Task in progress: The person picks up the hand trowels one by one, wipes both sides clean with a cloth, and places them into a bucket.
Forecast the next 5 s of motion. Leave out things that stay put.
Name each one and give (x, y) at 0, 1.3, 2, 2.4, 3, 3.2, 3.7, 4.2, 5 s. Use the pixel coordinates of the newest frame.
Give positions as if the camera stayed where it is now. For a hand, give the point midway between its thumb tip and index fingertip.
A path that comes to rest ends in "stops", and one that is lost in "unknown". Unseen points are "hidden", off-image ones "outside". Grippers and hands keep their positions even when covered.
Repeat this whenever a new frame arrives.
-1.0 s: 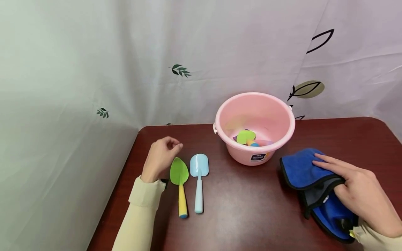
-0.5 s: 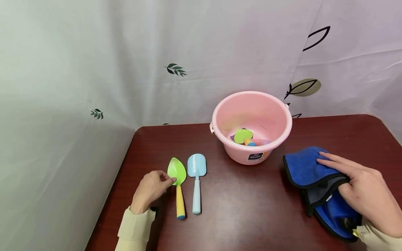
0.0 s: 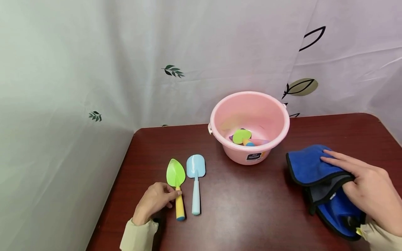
green trowel with yellow handle: (178, 186) (174, 183) (188, 188) (207, 188) (228, 189) (232, 189) (239, 187) (246, 184) (242, 183)
blue cloth with black trim: (323, 185) (320, 185) (309, 188) (307, 182) (294, 184) (291, 184) (298, 173) (280, 174) (273, 180)
left hand: (175, 198) (166, 196) (179, 202) (196, 199) (216, 198) (220, 197) (225, 193) (231, 187) (233, 184)
right hand: (340, 169) (341, 171) (335, 176) (333, 173) (301, 189) (298, 188) (311, 170) (275, 181) (250, 199)

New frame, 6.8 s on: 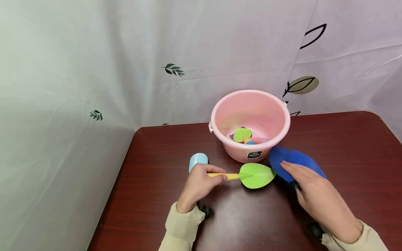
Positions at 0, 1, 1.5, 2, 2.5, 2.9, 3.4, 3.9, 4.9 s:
green trowel with yellow handle: (241, 176) (245, 179) (245, 178) (242, 176) (241, 177) (243, 175) (247, 175) (246, 178) (250, 176)
blue cloth with black trim: (296, 169) (277, 182) (280, 179) (293, 174) (302, 168) (291, 171) (287, 168) (272, 179) (276, 174)
left hand: (223, 179) (232, 181) (230, 180) (225, 177) (223, 177) (227, 177) (233, 178) (241, 181) (240, 179)
right hand: (287, 176) (259, 197) (267, 195) (279, 187) (294, 176) (296, 173) (296, 174) (273, 194) (273, 189)

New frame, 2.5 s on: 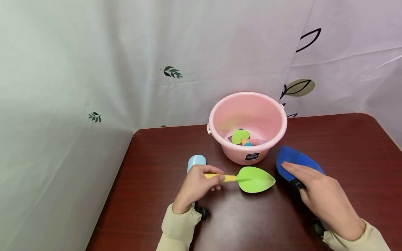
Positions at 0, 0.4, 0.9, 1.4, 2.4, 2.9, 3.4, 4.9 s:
green trowel with yellow handle: (239, 178) (241, 177) (245, 176) (244, 179) (248, 177) stops
blue cloth with black trim: (299, 169) (289, 172) (284, 169) (269, 180) (273, 176) (281, 173) (291, 172) (270, 175)
left hand: (222, 178) (225, 178) (231, 180) (239, 183) (238, 180) (233, 179) (229, 178) (241, 179)
right hand: (291, 177) (293, 175) (293, 175) (270, 195) (271, 190) (277, 185) (293, 178) (268, 192)

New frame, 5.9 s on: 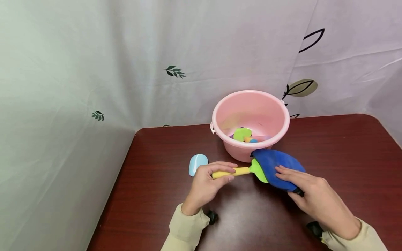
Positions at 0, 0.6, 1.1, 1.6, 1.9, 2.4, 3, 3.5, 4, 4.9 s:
green trowel with yellow handle: (247, 170) (243, 169) (243, 170) (240, 169) (233, 150) (229, 121) (230, 120) (234, 125) (236, 130) (240, 135)
blue cloth with black trim: (280, 169) (289, 169) (289, 173) stops
left hand: (233, 177) (226, 175) (225, 176) (217, 174) (209, 158) (212, 126) (222, 119) (227, 121) (231, 125) (191, 140)
right hand: (279, 184) (288, 182) (295, 177) stops

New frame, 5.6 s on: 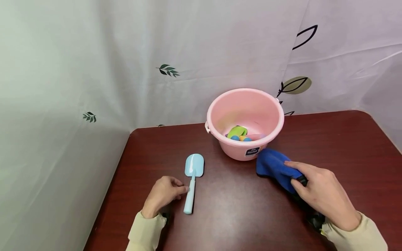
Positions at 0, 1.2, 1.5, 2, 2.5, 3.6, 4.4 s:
light blue trowel: (193, 180) (195, 180) (195, 180) (196, 178) (199, 178) (228, 181) (242, 180)
blue cloth with black trim: (281, 169) (282, 169) (282, 169) (282, 169) (283, 169) (283, 166) (264, 174)
left hand: (183, 191) (189, 198) (188, 198) (184, 194) (188, 192) (211, 191) (227, 186)
right hand: (289, 174) (290, 173) (291, 173) (290, 172) (291, 172) (297, 166) (271, 184)

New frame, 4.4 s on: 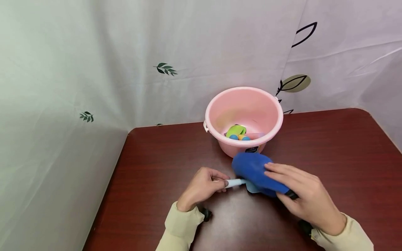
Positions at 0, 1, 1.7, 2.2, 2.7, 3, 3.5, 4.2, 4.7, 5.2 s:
light blue trowel: (240, 181) (226, 181) (237, 180) (231, 176) (234, 180) (224, 181) (225, 181) (229, 180) (235, 179) (235, 178)
blue cloth with black trim: (263, 174) (259, 182) (273, 178) (285, 170) (266, 170) (254, 181) (260, 182) (265, 179) (270, 178) (270, 178)
left hand: (226, 185) (229, 187) (224, 185) (216, 182) (224, 186) (227, 186) (229, 185) (228, 185) (224, 183) (219, 182)
right hand: (270, 183) (256, 195) (273, 187) (291, 172) (284, 174) (264, 188) (254, 199) (263, 192) (269, 187) (273, 185)

